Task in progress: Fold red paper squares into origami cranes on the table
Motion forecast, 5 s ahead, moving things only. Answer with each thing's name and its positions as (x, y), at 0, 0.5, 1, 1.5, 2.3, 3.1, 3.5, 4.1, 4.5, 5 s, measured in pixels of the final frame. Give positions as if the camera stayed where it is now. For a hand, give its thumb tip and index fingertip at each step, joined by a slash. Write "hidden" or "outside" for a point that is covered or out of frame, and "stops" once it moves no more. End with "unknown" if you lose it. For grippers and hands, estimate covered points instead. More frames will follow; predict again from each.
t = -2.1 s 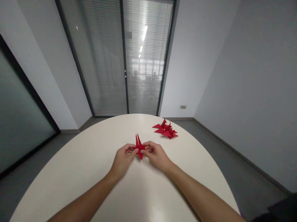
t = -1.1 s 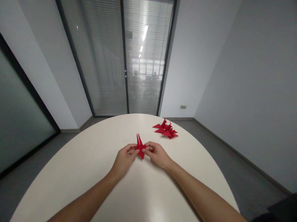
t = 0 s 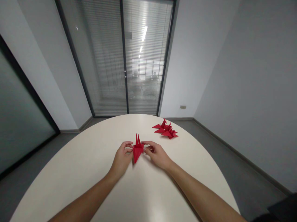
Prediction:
left hand: (139, 150)/(133, 144) (137, 151)/(133, 144) (138, 152)/(135, 146) (139, 152)/(134, 145) (139, 152)/(135, 146) (138, 152)/(135, 146) (138, 151)/(136, 147) (137, 152)/(138, 150) (137, 152)/(138, 149) (138, 151)/(137, 148)
right hand: (143, 149)/(141, 143) (142, 151)/(142, 143) (142, 151)/(142, 143) (149, 146)/(145, 137) (145, 147)/(145, 147) (146, 145)/(144, 143) (145, 146)/(143, 143) (143, 149)/(141, 147) (144, 148)/(143, 147) (144, 148)/(143, 142)

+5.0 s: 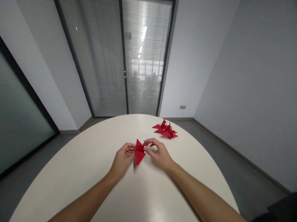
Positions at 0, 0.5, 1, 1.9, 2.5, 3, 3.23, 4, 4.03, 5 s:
red origami paper: (140, 152) (140, 151) (137, 147) (141, 149) (178, 144) (180, 148) (180, 146) (178, 142) stops
left hand: (139, 151)/(137, 148) (139, 151)/(137, 147) (137, 149)/(133, 145) (136, 152)/(133, 146) (134, 158)/(134, 153) (135, 160)/(136, 155) (134, 158)/(136, 154) stops
right hand: (145, 148)/(144, 143) (146, 146)/(145, 142) (146, 148)/(146, 140) (143, 154)/(143, 144) (183, 148)/(185, 149) (184, 153)/(186, 154) (184, 152)/(184, 152) (180, 147)/(185, 146) (180, 147)/(185, 146) (178, 150)/(187, 141)

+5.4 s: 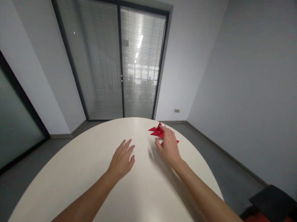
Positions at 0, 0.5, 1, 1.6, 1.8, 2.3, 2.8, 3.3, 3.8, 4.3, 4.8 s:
red origami paper: (176, 142) (176, 142) (176, 142) (176, 142) (167, 139) (148, 146) (139, 147) (140, 146) (141, 148) (143, 147) (140, 148)
right hand: (159, 138)/(159, 127) (136, 153)/(139, 142) (138, 153)/(140, 142) (150, 140)/(148, 137) (170, 132)/(173, 129) (154, 140)/(153, 139) (140, 147)/(140, 143) (142, 146)/(141, 144) (140, 148)/(141, 142) (145, 142)/(147, 145) (140, 151)/(142, 143)

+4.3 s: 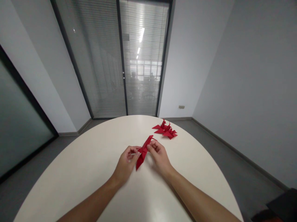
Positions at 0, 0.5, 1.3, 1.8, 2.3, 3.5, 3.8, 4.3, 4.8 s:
right hand: (147, 145)/(149, 149) (141, 155)/(144, 146) (143, 153)/(142, 152) (144, 150)/(146, 150) (141, 151)/(143, 150) (142, 148)/(144, 148) (146, 148)/(146, 149) (147, 148)/(148, 149) (144, 151)/(145, 146)

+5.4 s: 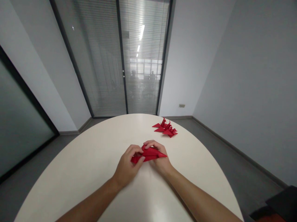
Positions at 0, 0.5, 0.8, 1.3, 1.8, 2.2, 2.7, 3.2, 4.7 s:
red origami paper: (148, 155) (150, 154) (151, 153) (152, 153) (150, 153) (142, 147) (140, 146) (138, 147) (140, 153)
left hand: (142, 157)/(143, 154) (144, 160)/(147, 162) (145, 162)/(151, 161) (146, 160)/(149, 156) (143, 158)/(146, 160) (134, 149)/(135, 150) (128, 144)/(128, 144) (122, 140)/(124, 138) (132, 144)/(135, 146)
right hand: (145, 153)/(146, 150) (147, 155)/(147, 149) (147, 151)/(148, 147) (146, 150)/(148, 148) (144, 151)/(146, 148) (148, 144)/(150, 144) (151, 144)/(151, 140) (153, 146)/(148, 145) (148, 153)/(144, 152)

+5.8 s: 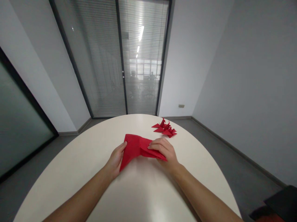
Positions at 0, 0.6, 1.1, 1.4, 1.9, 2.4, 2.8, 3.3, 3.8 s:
red origami paper: (140, 148) (144, 151) (135, 157) (134, 161) (137, 160) (137, 158) (132, 146) (138, 154) (137, 152)
red origami crane: (169, 133) (169, 133) (169, 133) (169, 133) (168, 133) (168, 133) (168, 133) (156, 136) (140, 149)
left hand: (130, 142)/(135, 140) (130, 143)/(131, 141) (136, 157)/(137, 144) (143, 173)/(144, 154) (145, 180)/(150, 179) (143, 177)/(149, 179) (119, 138)/(119, 139) (128, 144)/(123, 133) (141, 150)/(137, 145)
right hand: (153, 154)/(147, 149) (158, 143)/(152, 145) (158, 152)/(147, 153) (171, 136)/(169, 130) (173, 132)/(171, 129) (172, 131)/(172, 129) (172, 130)/(171, 127) (159, 136)/(158, 129) (143, 152)/(142, 142)

